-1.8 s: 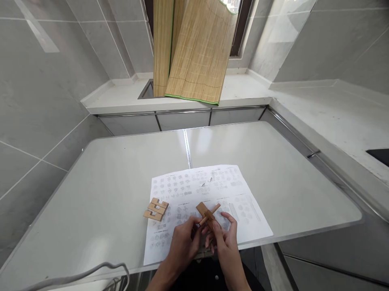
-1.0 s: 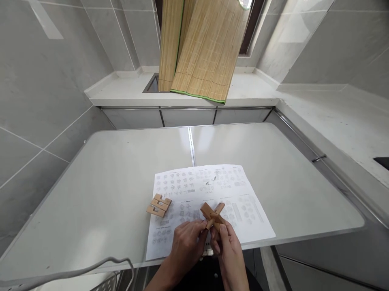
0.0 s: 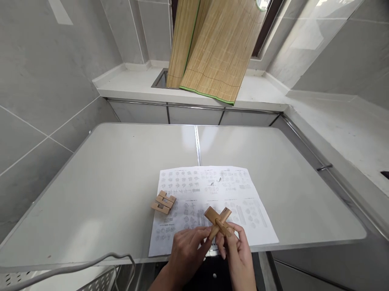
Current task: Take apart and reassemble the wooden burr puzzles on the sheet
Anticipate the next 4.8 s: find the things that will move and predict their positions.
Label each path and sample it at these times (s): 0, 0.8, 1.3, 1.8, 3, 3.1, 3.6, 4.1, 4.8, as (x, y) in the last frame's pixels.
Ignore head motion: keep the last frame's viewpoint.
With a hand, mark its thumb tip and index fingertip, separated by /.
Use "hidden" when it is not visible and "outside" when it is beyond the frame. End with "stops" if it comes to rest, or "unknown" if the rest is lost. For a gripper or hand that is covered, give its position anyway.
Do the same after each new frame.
dark wooden cross burr puzzle: (218, 222) (246, 178) stops
light wooden block burr puzzle: (163, 203) (163, 203) (163, 203) (163, 203) (165, 204) (165, 203) (199, 223) stops
left hand: (211, 236)/(213, 238) (193, 236)/(197, 234) (195, 234)/(198, 233) (196, 231)/(197, 227) (171, 206)/(161, 192) (172, 206)/(162, 192) (203, 235)/(203, 207) (199, 242)/(196, 213) (197, 240)/(188, 213)
right hand: (229, 229)/(223, 228) (253, 179)/(253, 183) (248, 203)/(246, 201) (242, 214)/(237, 211) (239, 217)/(236, 215) (239, 217)/(236, 215) (238, 216)/(236, 214) (230, 226)/(227, 221) (212, 233)/(210, 226)

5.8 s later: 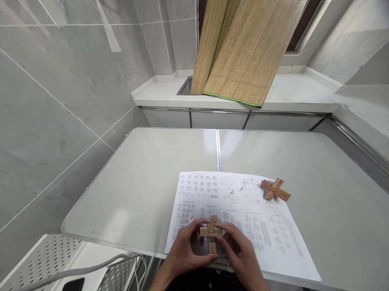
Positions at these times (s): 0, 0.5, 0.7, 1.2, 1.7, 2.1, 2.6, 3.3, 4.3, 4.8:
light wooden block burr puzzle: (211, 234) (211, 233) (211, 233) (203, 228) (198, 228) (197, 235) (202, 235) (203, 233) (205, 244) (206, 237)
left hand: (216, 259)/(211, 225) (217, 260)/(211, 225) (217, 260)/(210, 225) (210, 245)/(202, 218) (204, 244)/(197, 219) (209, 254)/(203, 227) (213, 258)/(205, 229) (212, 253)/(202, 222) (217, 275)/(212, 232) (216, 264)/(208, 226)
right hand: (220, 236)/(215, 228) (220, 235)/(214, 229) (219, 235)/(216, 227) (210, 235)/(214, 233) (223, 244)/(223, 247) (212, 247)/(210, 248) (221, 241)/(220, 240) (212, 242)/(214, 235) (212, 248)/(215, 230) (214, 230)/(209, 229)

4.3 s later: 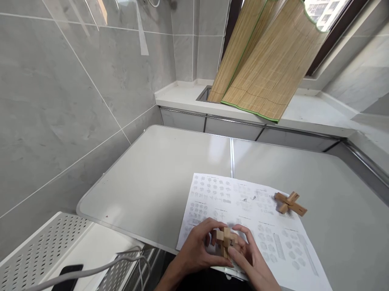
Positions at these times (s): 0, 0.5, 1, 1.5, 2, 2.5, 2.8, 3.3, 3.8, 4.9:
light wooden block burr puzzle: (224, 239) (224, 234) (225, 229) (222, 232) (249, 221) (293, 222) stops
left hand: (235, 271)/(229, 230) (233, 262)/(224, 224) (229, 250)/(221, 215) (224, 249)/(228, 218) (222, 247)/(222, 214) (221, 238)/(225, 224) (221, 236)/(225, 226) (196, 221)/(196, 215) (193, 222)/(196, 221) (199, 216)/(196, 222)
right hand: (234, 242)/(232, 228) (233, 228)/(224, 227) (234, 229)/(224, 224) (232, 229)/(224, 240) (258, 227)/(252, 236) (302, 228)/(301, 237) (292, 236)/(289, 246) (278, 238)/(275, 247) (278, 237)/(276, 247) (282, 234)/(278, 246)

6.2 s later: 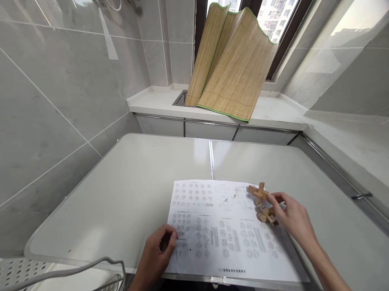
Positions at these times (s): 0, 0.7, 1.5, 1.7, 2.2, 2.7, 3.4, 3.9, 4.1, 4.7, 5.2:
dark wooden cross burr puzzle: (259, 193) (213, 235) (209, 238) (209, 237) (211, 236) (211, 237) (215, 229) (219, 218) (221, 219) (213, 229) (215, 232)
flat dark notched puzzle piece: hidden hidden hidden hidden hidden hidden (212, 232) (195, 230) (182, 208) (182, 188) (178, 193)
flat dark slotted puzzle piece: hidden hidden hidden hidden hidden hidden hidden (217, 218) (219, 220) (211, 230) (213, 232)
left hand: (177, 233)/(176, 243) (214, 278)/(200, 215) (215, 269)/(207, 217) (213, 264)/(207, 216) (210, 253)/(214, 216) (215, 260)/(215, 220) (221, 251)/(218, 227) (201, 229)/(200, 223) (186, 207)/(186, 204) (185, 187)/(180, 191) (211, 244)/(205, 205)
right hand: (269, 197)/(269, 200) (228, 239)/(223, 237) (222, 240)/(215, 238) (220, 240)/(214, 235) (217, 236)/(222, 249) (225, 233)/(231, 250) (229, 222)/(229, 243) (234, 218)/(234, 241) (236, 221)/(236, 243) (225, 235)/(229, 250) (228, 237)/(231, 253)

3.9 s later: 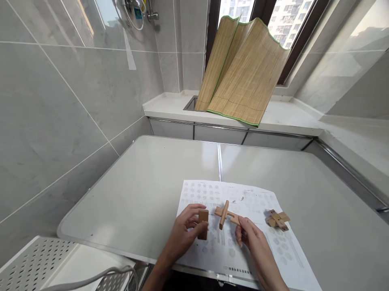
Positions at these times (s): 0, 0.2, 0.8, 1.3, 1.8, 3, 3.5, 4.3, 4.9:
dark wooden cross burr puzzle: (226, 215) (228, 216) (220, 226) (222, 228) (215, 229) (190, 200) (193, 198) stops
flat dark notched puzzle piece: (203, 224) (191, 204) (191, 186) (188, 191) stops
flat dark slotted puzzle piece: (224, 214) (226, 216) (218, 226) (219, 227) (209, 229) (174, 190) (181, 190) stops
left hand: (208, 222)/(208, 218) (195, 202)/(194, 200) (194, 184)/(189, 189) (218, 237)/(213, 202) (216, 259)/(213, 213) (178, 205)/(180, 182) (184, 206)/(189, 182) (180, 209)/(175, 189) (176, 207)/(172, 196)
right hand: (241, 215)/(240, 237) (243, 218)/(242, 239) (231, 231)/(235, 247) (234, 232)/(237, 250) (228, 226)/(230, 248) (197, 190)/(199, 194) (227, 224)/(224, 228) (256, 239)/(255, 236) (277, 222)/(286, 225)

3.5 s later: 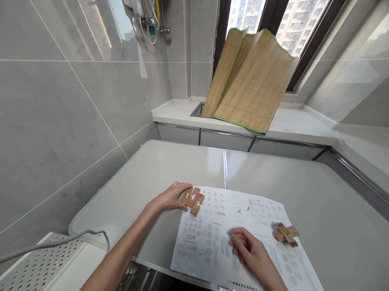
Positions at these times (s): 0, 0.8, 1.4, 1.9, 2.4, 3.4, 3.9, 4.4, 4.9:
light wooden block burr puzzle: (286, 234) (286, 234) (285, 227) (265, 226) (229, 237) (224, 237) (220, 230) (211, 229) (180, 272)
light notched wooden block: hidden hidden hidden hidden hidden hidden (199, 230) (189, 220) (184, 224)
left hand: (189, 212)/(195, 188) (185, 214)/(181, 194) (181, 212)/(178, 200) (192, 217)/(192, 213) (237, 258)/(232, 226) (234, 263)/(230, 228) (203, 239)/(198, 218) (202, 240)/(202, 224) (185, 237)/(187, 235)
right hand: (232, 234)/(229, 238) (262, 253)/(262, 249) (285, 236)/(296, 240) (272, 234)/(272, 237) (239, 248)/(229, 249) (233, 244)/(227, 238) (228, 238)/(224, 231) (219, 238)/(216, 231) (190, 273)/(187, 271)

